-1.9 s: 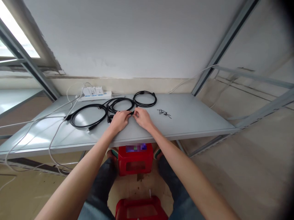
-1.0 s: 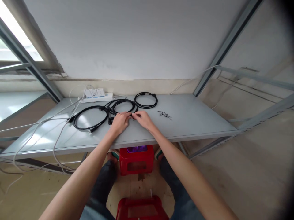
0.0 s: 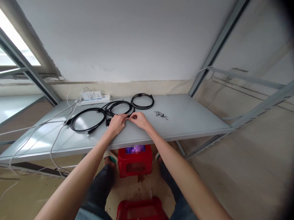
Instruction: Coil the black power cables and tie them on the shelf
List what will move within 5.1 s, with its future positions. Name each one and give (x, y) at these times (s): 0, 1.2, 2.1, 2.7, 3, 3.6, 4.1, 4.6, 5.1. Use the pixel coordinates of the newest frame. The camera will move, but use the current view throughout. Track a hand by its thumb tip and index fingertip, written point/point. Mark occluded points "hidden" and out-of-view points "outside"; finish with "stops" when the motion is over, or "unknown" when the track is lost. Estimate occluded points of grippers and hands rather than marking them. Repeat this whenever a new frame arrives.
black twist tie: (128, 118) (129, 118) (128, 116) (128, 117) (130, 117) (130, 119) (130, 119) (136, 111) (144, 108)
left hand: (126, 118)/(130, 116) (126, 119)/(130, 116) (125, 119)/(127, 121) (125, 119)/(127, 121) (126, 118)/(126, 118) (127, 118)/(127, 118) (129, 119)/(127, 118) (127, 120)/(128, 117) (130, 117)/(127, 120)
right hand: (128, 119)/(130, 120) (129, 121)/(132, 123) (131, 120)/(129, 121) (130, 120)/(129, 119) (131, 116)/(130, 122) (130, 121)/(130, 122) (131, 117)/(131, 120) (137, 110)/(137, 114) (145, 108)/(143, 112)

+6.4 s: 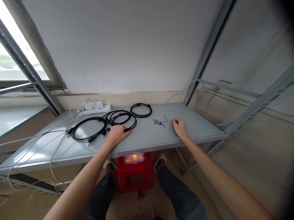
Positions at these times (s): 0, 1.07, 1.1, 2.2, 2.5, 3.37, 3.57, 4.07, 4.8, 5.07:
coiled black power cable: (123, 121) (119, 116) (119, 116) (130, 125) (130, 125) (126, 124) (126, 126) (122, 127) (121, 124) (120, 123)
left hand: (132, 130)/(125, 134) (125, 125)/(123, 128) (125, 125)/(123, 128) (124, 122)/(123, 126) (117, 125)/(123, 119) (116, 127)/(121, 117) (116, 126)/(120, 118) (133, 129)/(128, 131) (130, 131)/(129, 130) (128, 128)/(127, 129)
right hand: (174, 121)/(170, 122) (121, 123)/(121, 123) (121, 123)/(121, 123) (133, 115)/(136, 116) (136, 113)/(139, 115) (133, 114)/(133, 114) (134, 116)/(134, 118) (134, 118)/(135, 120) (134, 117)/(135, 119) (133, 117)/(134, 118)

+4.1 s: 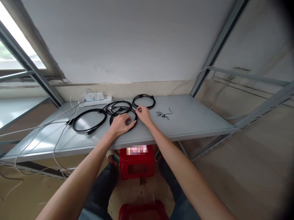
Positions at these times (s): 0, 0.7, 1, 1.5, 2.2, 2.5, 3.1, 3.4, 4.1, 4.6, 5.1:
coiled black power cable: (124, 119) (123, 116) (121, 115) stops
left hand: (135, 121)/(130, 123) (132, 123)/(131, 123) (130, 121)/(129, 121) stops

